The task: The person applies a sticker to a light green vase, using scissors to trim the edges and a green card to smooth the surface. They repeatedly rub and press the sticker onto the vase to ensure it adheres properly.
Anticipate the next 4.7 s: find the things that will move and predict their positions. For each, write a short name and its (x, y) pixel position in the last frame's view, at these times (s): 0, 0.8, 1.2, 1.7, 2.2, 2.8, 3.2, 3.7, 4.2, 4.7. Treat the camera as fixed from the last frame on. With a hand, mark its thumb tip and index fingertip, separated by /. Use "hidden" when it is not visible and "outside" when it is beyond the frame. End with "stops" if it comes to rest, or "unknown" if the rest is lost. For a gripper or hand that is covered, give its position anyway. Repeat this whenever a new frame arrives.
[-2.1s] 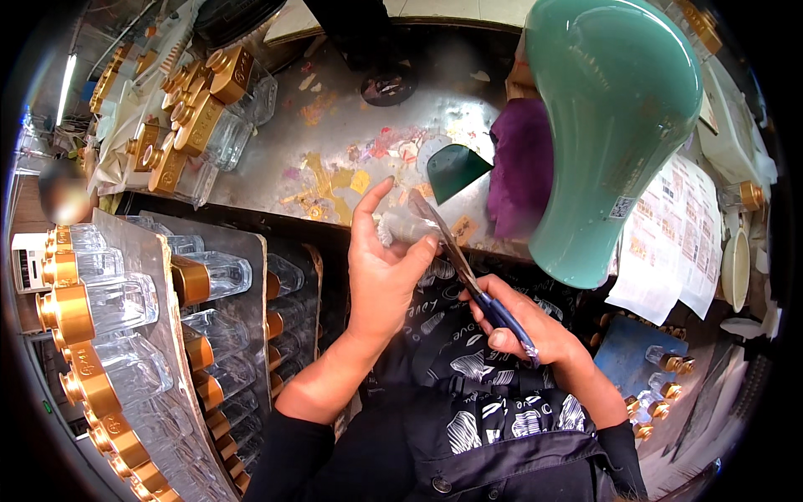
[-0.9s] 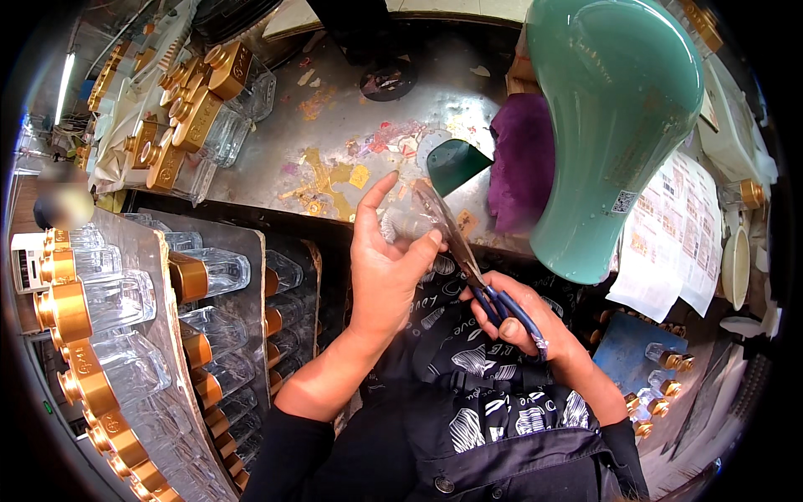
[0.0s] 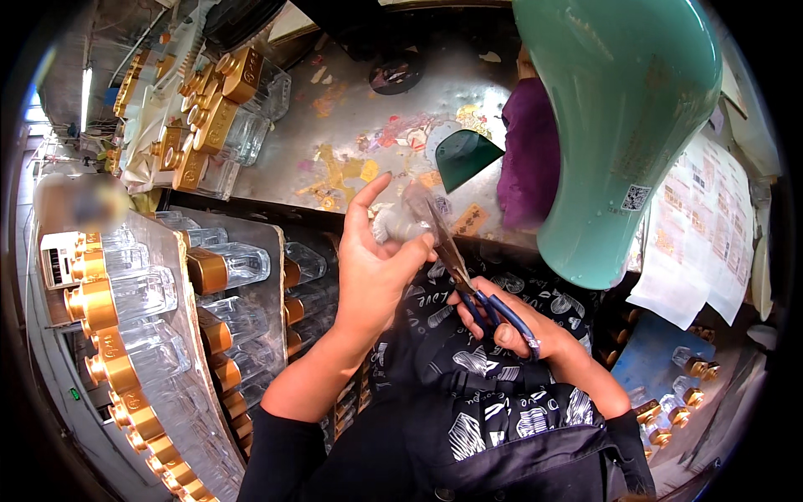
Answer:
right hand: (489, 338)/(454, 302) (474, 347)/(459, 301) (470, 343)/(464, 297) (469, 346)/(466, 297) (497, 343)/(460, 300) (490, 353)/(462, 298) (486, 358)/(460, 299) (484, 354)/(464, 298) (484, 352)/(466, 295) (483, 341)/(469, 295)

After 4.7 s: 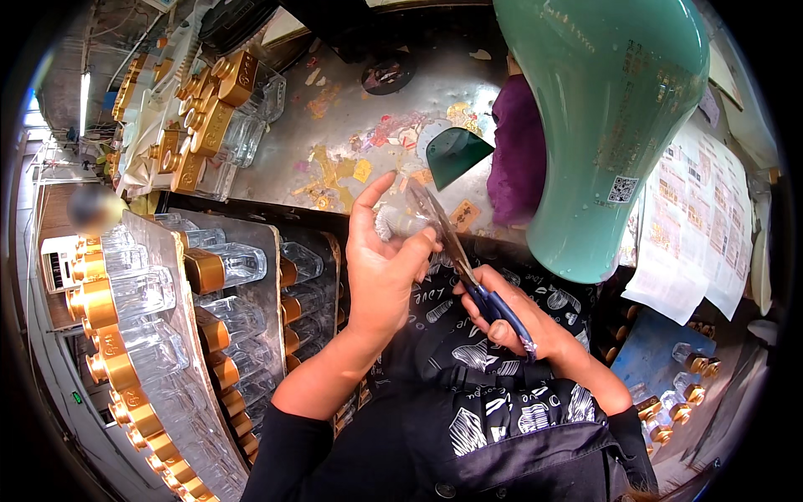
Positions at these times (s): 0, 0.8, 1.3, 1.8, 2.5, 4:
small gray cloth: (393, 222) (393, 223) (393, 224) (386, 219) (387, 220) (364, 223)
small transparent sticker: (415, 202) (416, 202) (416, 203) (415, 206) (419, 208) (403, 232)
left hand: (426, 233)/(390, 180) (428, 231)/(392, 181) (425, 232)/(390, 183) (420, 227)/(378, 179) (421, 225)/(377, 178) (401, 251)/(374, 163)
right hand: (474, 336)/(461, 291) (467, 335)/(465, 292) (466, 334)/(466, 292) (460, 339)/(467, 293) (466, 335)/(467, 294) (495, 348)/(467, 313)

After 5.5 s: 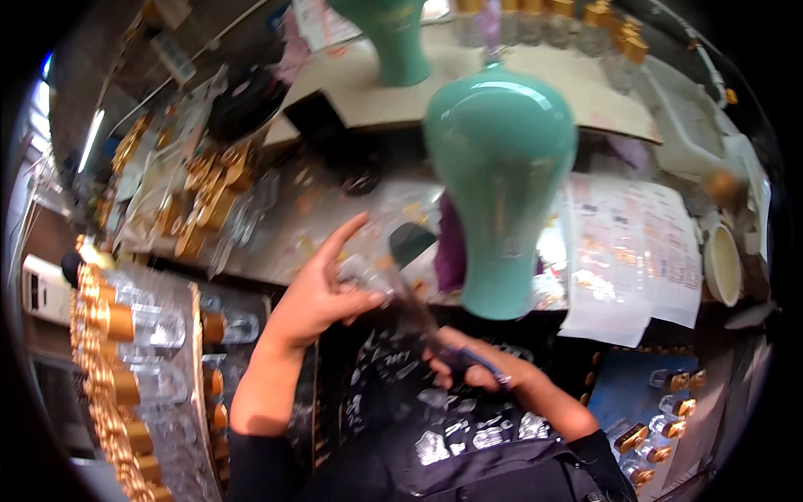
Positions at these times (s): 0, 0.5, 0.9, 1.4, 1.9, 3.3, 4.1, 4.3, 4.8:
dark blue-handled scissors: (437, 341) (438, 350) (439, 349) (436, 347) (362, 284) (350, 234) stops
small gray cloth: (358, 271) (356, 280) (355, 288) (351, 287) (308, 267) (475, 209) (412, 116) stops
small transparent sticker: hidden (385, 304) (377, 311) (374, 309) (338, 285) (496, 248) (507, 173) (516, 170) (506, 168)
left hand: (380, 301)/(359, 222) (376, 317)/(374, 235) (364, 324)/(383, 242) (368, 319)/(373, 237) (331, 296)/(305, 211) (474, 254)/(506, 132) (494, 167)/(448, 99) stops
right hand: (458, 382)/(426, 355) (467, 389)/(433, 359) (456, 401)/(449, 361) (448, 392)/(450, 361) (368, 305)/(390, 287) (508, 262)/(509, 249) (521, 185)/(531, 179) (534, 181)/(570, 136) (514, 175)/(570, 101)

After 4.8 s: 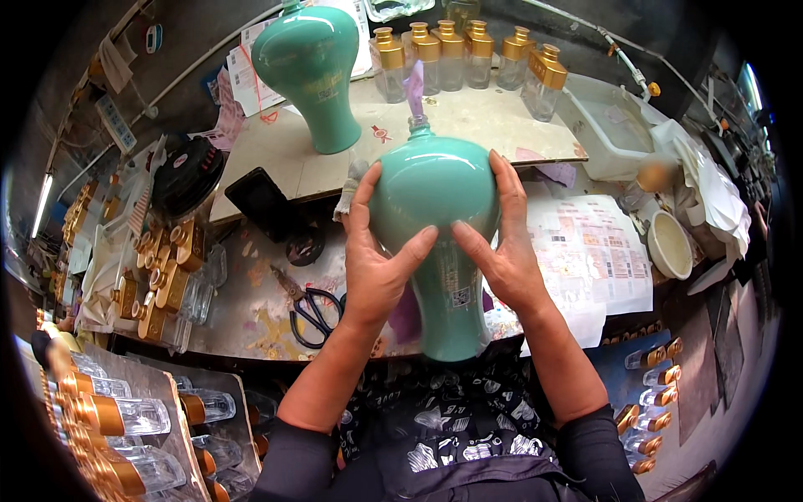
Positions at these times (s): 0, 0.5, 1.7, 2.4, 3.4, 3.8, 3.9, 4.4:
light green vase: (440, 241) (442, 240) (435, 255) (436, 275) stops
small gray cloth: (351, 191) (353, 189) hidden (353, 223) (364, 212) stops
small transparent sticker: (444, 227) (452, 221) (437, 220) (439, 249) (443, 250) (438, 250) (439, 249) (445, 253)
left hand: (432, 231)/(379, 167) (426, 221)/(375, 160) (400, 214)/(363, 182) (409, 241)/(367, 201) (435, 246)/(383, 193) (420, 238)/(382, 192) (414, 236)/(381, 192) (441, 257)/(385, 194)
right hand: (452, 233)/(497, 153) (465, 220)/(500, 152) (497, 206)/(477, 186) (484, 234)/(494, 197) unknown

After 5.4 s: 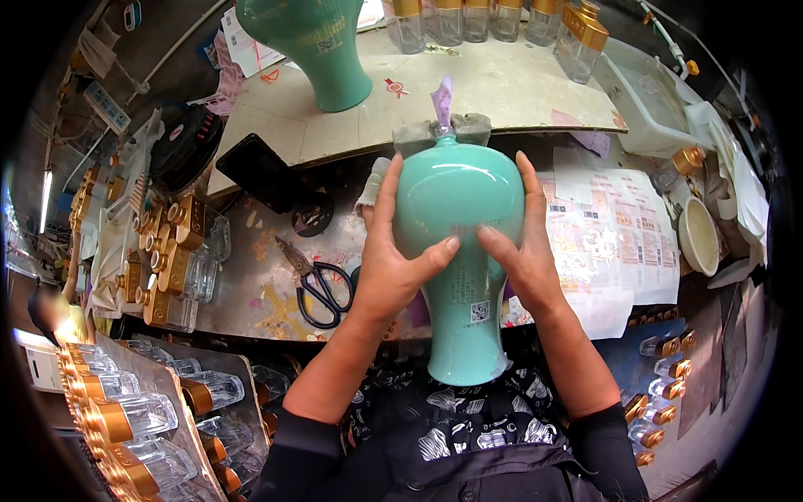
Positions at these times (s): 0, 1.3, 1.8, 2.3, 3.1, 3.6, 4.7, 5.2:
left hand: (458, 238)/(399, 160) (457, 230)/(400, 161) (452, 229)/(400, 161) (450, 229)/(396, 161) (452, 226)/(401, 161) (443, 226)/(398, 161) (434, 223)/(398, 161) (448, 232)/(401, 162)

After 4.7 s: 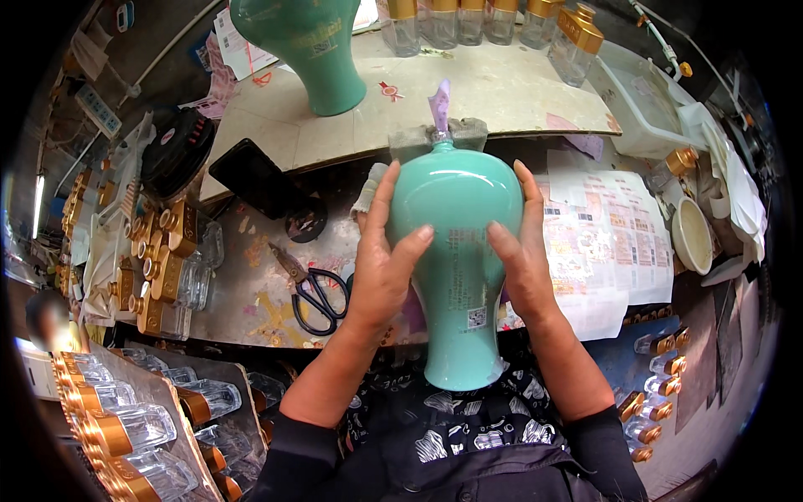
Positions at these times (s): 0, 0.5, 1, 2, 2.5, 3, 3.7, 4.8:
left hand: (432, 230)/(394, 166) (447, 238)/(398, 167) stops
right hand: (484, 228)/(517, 167) (474, 236)/(519, 166) (471, 235)/(520, 166) (471, 235)/(519, 168) (468, 235)/(518, 167) (468, 233)/(517, 168) (459, 233)/(524, 166) (496, 223)/(507, 160)

